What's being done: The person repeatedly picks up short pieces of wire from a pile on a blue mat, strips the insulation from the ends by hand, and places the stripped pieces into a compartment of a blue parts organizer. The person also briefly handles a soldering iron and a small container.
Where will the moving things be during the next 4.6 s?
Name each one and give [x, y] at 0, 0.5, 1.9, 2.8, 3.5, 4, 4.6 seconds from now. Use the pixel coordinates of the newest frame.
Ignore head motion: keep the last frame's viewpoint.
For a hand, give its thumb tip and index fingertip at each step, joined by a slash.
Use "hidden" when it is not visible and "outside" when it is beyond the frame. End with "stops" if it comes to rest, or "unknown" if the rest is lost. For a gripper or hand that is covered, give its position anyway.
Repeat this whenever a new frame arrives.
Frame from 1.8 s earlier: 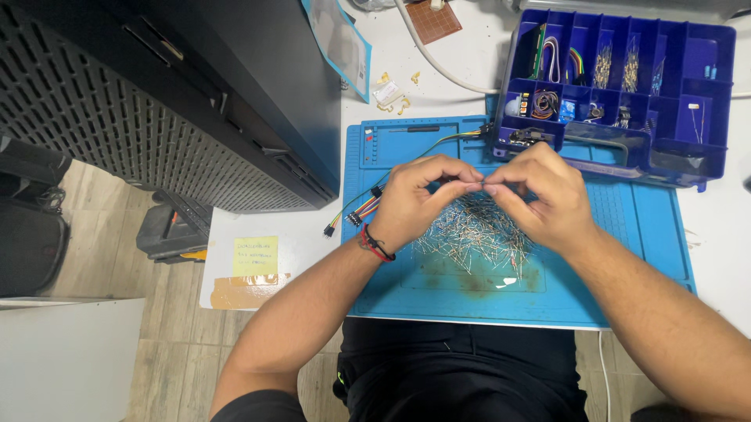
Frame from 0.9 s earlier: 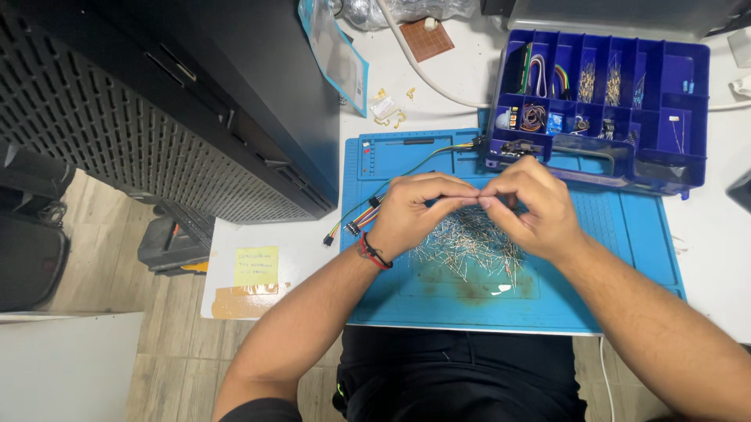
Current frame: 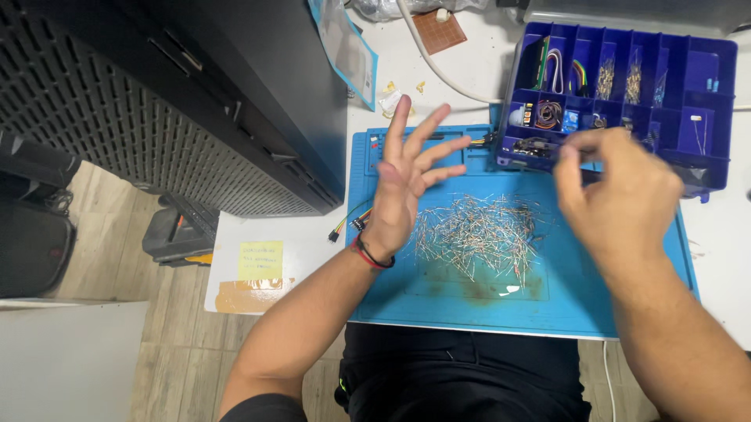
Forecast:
small resistor with thin wire leads: [560, 144] [496, 182] [493, 190] [491, 190] [492, 193] [489, 189] [625, 56]
left hand: [379, 167]/[404, 97] [486, 190]/[490, 173] [483, 196]/[493, 191] [480, 191]/[487, 185] [486, 197]/[489, 192] [487, 197]/[487, 194] [477, 185]/[480, 170]
right hand: [574, 148]/[576, 146] [503, 179]/[502, 181] [502, 185]/[499, 184] [495, 187]/[497, 184] [498, 193]/[498, 191] [491, 193]/[493, 192] [629, 59]/[635, 52]

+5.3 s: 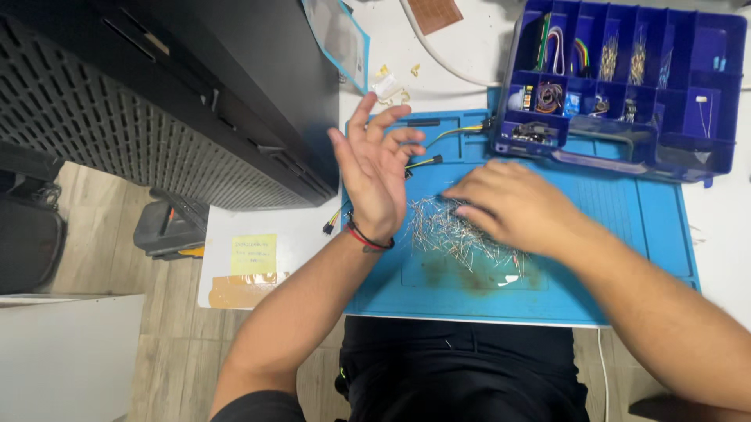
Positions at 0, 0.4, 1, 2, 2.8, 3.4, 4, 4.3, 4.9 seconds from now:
small resistor with thin wire leads: hidden hidden [455, 212] [488, 174] [488, 177] [501, 154] [488, 171] stops
left hand: [327, 138]/[374, 95] [361, 128]/[396, 104] [395, 128]/[423, 116] [480, 179]/[484, 166] [483, 183]/[489, 178] [440, 149]/[421, 99] [478, 176]/[484, 171] [476, 178]/[484, 178] [478, 179]/[483, 177]
right hand: [455, 211]/[450, 200] [464, 208]/[468, 209] [460, 222]/[464, 216] [492, 173]/[492, 169] [492, 174]/[492, 171] [511, 149]/[513, 148] [490, 169]/[492, 164] [492, 173]/[495, 170] [494, 168]/[498, 171]

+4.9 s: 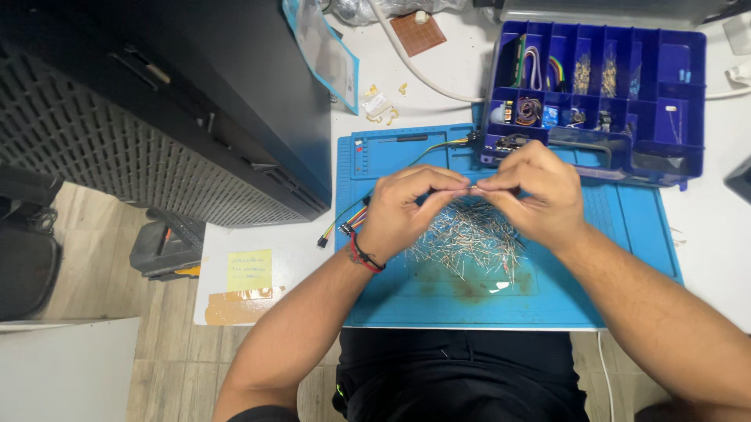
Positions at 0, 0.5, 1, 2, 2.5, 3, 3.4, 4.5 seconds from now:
small resistor with thin wire leads: [473, 186] [626, 62] hidden hidden hidden hidden hidden hidden
small resistor with thin wire leads: hidden hidden hidden [460, 214] [468, 191] [473, 190] [473, 191] [476, 196]
left hand: [461, 190]/[466, 188] [406, 181]/[364, 119] [358, 234]/[310, 147] [458, 186]/[456, 159] [462, 197]/[465, 191] [467, 193]/[469, 187] [467, 195]/[467, 191] [471, 200]/[470, 195]
right hand: [477, 179]/[481, 182] [626, 76]/[633, 59] [488, 181]/[485, 166] [462, 220]/[463, 205] [472, 196]/[473, 187] [476, 185]/[475, 185] [476, 186]/[480, 181] [481, 186]/[482, 190]

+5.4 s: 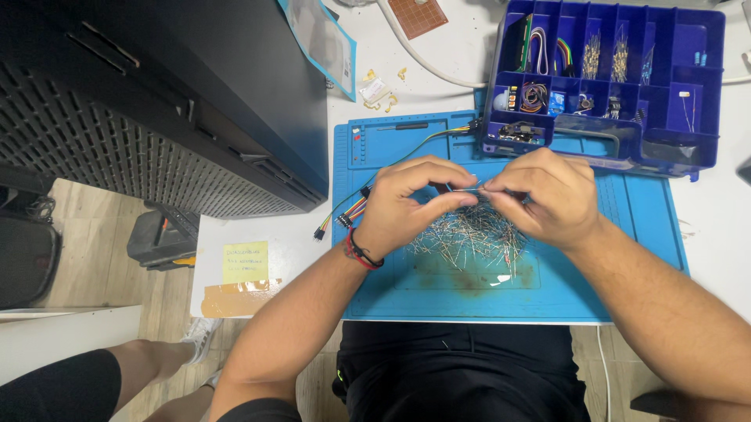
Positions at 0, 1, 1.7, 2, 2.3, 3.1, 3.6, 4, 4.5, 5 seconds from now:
small resistor with thin wire leads: [478, 190] [475, 187] [475, 188] [474, 188] [482, 182] [621, 47] hidden hidden hidden hidden
left hand: [475, 199]/[471, 185] [467, 189]/[472, 188] [465, 189]/[470, 189] [464, 189]/[469, 192] [466, 188]/[469, 189] [437, 161]/[453, 161] [426, 150]/[421, 196] [426, 147]/[430, 184] stops
right hand: [485, 185]/[488, 184] [478, 181]/[482, 181] [476, 182]/[479, 185] [477, 181]/[479, 185] [488, 177]/[495, 178] [616, 54]/[619, 47] [482, 189]/[485, 176] [459, 196]/[456, 190] [453, 195]/[460, 195] [452, 211]/[461, 200]

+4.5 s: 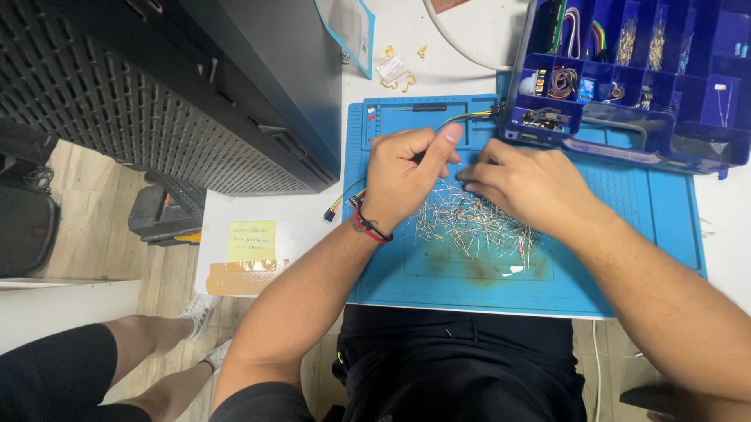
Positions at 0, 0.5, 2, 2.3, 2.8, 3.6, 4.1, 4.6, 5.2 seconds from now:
small resistor with thin wire leads: hidden [473, 192] [495, 165] [492, 171] [491, 168] [504, 170] [500, 173] [503, 168] [506, 177]
left hand: [456, 127]/[451, 171] [454, 125]/[451, 169] [484, 165]/[486, 167] [485, 173]/[481, 172] [484, 170]/[488, 170] [489, 173]/[503, 162] [491, 175]/[496, 172] [491, 173]/[501, 170] [500, 182]/[503, 177]
right hand: [472, 181]/[478, 182] [471, 197]/[480, 186] [497, 163]/[505, 159] [501, 168]/[501, 166] [496, 167]/[495, 165] [506, 169]/[510, 171] [503, 175]/[503, 176] [500, 170]/[507, 164] [502, 176]/[506, 176]

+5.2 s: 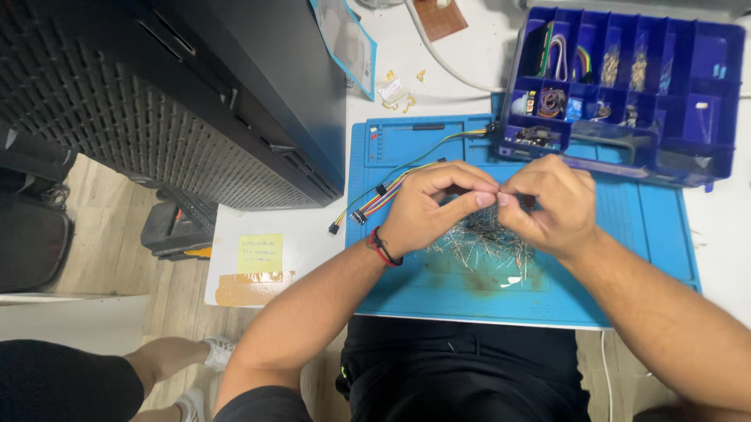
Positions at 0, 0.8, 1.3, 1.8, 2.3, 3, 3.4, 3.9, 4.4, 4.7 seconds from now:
small resistor with thin wire leads: [499, 191] [635, 52] hidden hidden hidden hidden hidden hidden hidden hidden
left hand: [493, 196]/[495, 192] [463, 160]/[465, 156] [440, 153]/[455, 179] [427, 147]/[449, 183] [481, 172]/[483, 170] [494, 193]/[490, 181] [497, 197]/[495, 184] [488, 188]/[494, 186] stops
right hand: [496, 190]/[500, 191] [630, 53]/[649, 41] [525, 181]/[544, 168] [493, 226]/[491, 215] [492, 196]/[493, 198] [498, 182]/[502, 180] [500, 180]/[500, 182] [499, 184]/[498, 185] [496, 184]/[497, 183] [494, 188]/[495, 185]

